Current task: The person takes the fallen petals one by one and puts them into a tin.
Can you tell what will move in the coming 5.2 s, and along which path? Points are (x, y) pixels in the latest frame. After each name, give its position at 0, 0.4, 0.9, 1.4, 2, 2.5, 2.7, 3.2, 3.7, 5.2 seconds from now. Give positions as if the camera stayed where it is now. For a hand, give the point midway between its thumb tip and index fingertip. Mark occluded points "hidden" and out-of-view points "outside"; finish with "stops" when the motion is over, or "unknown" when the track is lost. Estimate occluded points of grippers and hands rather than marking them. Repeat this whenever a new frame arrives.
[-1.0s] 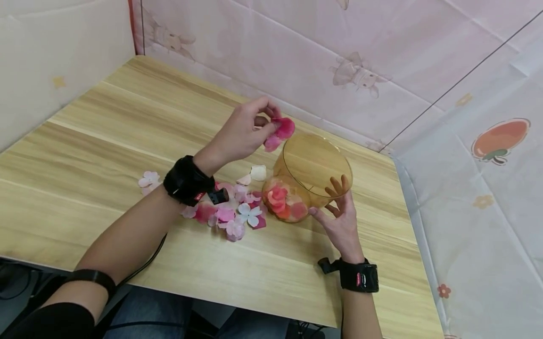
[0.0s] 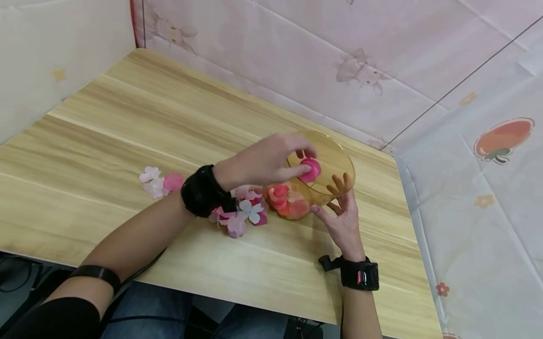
bright pink petal bunch: (310, 169) (302, 160) (314, 171) (285, 204) (285, 204) (285, 204) (285, 204) (285, 204) (285, 204) hidden
small blush petal: (247, 178) (247, 178) (247, 178) (247, 178) (253, 159) (257, 145) (277, 132) (313, 164) (283, 188) (283, 188)
left hand: (308, 166) (301, 159) (313, 169) (300, 158) (242, 177) (252, 146) (273, 135) (309, 164) (293, 158) unknown

